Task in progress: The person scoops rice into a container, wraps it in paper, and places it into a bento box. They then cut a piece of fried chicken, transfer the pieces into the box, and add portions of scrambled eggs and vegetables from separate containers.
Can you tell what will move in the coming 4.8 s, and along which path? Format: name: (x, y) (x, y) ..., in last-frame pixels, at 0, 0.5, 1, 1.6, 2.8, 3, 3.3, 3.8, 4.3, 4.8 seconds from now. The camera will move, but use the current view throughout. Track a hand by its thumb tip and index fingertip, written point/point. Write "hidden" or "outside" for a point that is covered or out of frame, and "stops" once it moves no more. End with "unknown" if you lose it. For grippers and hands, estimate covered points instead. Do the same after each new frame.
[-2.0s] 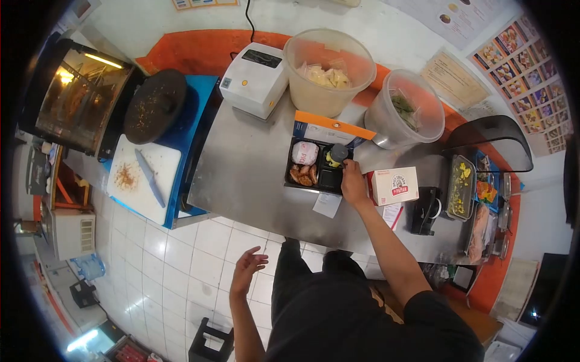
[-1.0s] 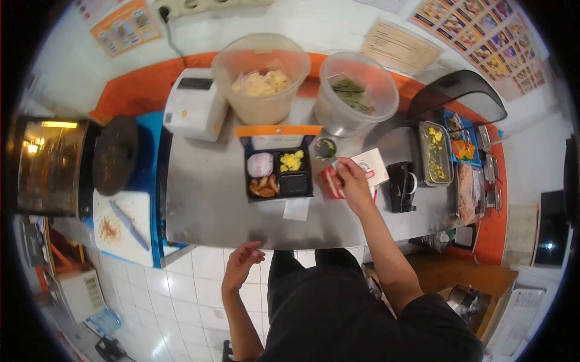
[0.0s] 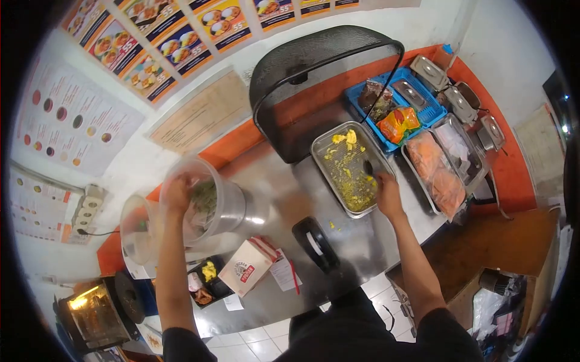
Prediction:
small metal scoop: (369, 168) (338, 145) (351, 154) (334, 183) (207, 283) (201, 286) (204, 271) (196, 274) (205, 273) (201, 268)
left hand: (191, 187)/(190, 182) (338, 275)/(338, 257) (373, 232)/(352, 223) (367, 224)/(356, 215) (260, 348)/(266, 329) (233, 357)/(235, 341) (216, 360)/(216, 347) (209, 354)/(210, 341) (211, 351)/(212, 338) (212, 345)/(212, 331)
right hand: (381, 182)/(379, 174) (344, 160)/(345, 155) (349, 161)/(348, 155) (350, 192)/(344, 188) (222, 292)/(220, 291) (210, 297)/(209, 295) (218, 286)/(210, 275) (206, 289)/(204, 281) (213, 282)/(212, 277) (217, 285)/(215, 284)

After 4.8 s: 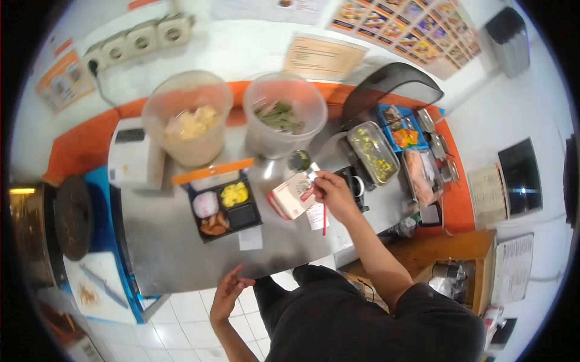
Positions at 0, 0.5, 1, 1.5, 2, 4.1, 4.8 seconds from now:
small metal scoop: (300, 161) (378, 172) stops
small clear bag of green vegetables: hidden hidden hidden (262, 179) (209, 200) hidden hidden
left hand: (245, 284)/(242, 266) (315, 199)/(312, 185) (263, 107)/(259, 101) (258, 178)/(256, 180) (204, 204)/(203, 201) (283, 265)/(276, 270) (368, 220)/(365, 219)
right hand: (317, 180)/(313, 181) (389, 179)/(387, 175) (418, 227)/(418, 223) (397, 235)/(395, 232) (382, 231)/(381, 226) (426, 144)/(424, 141) (403, 142)/(403, 140)

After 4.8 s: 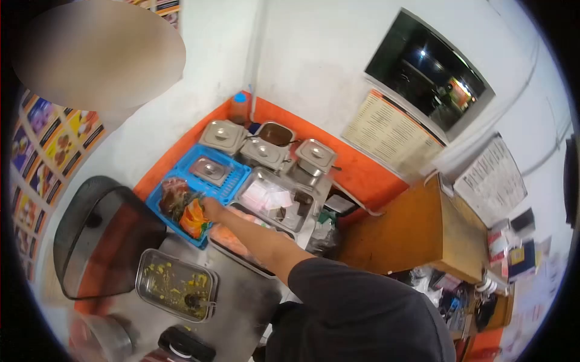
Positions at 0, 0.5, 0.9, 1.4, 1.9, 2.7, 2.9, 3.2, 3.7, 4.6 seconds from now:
small metal scoop: (192, 300) (192, 300) (192, 300) (192, 300) (192, 300) (192, 300) (192, 300) (192, 300) (192, 299) (257, 239)
orange sauce sachet: hidden hidden (207, 232) outside outside outside outside outside outside hidden
left hand: (239, 335)/(238, 332) (235, 356)/(232, 352) outside outside outside outside outside outside outside outside/(106, 357)
right hand: (203, 214)/(202, 210) (203, 215)/(202, 213) (203, 240)/(200, 235) outside outside outside outside (233, 346)/(233, 343) (213, 294)/(212, 292) (225, 293)/(224, 287)

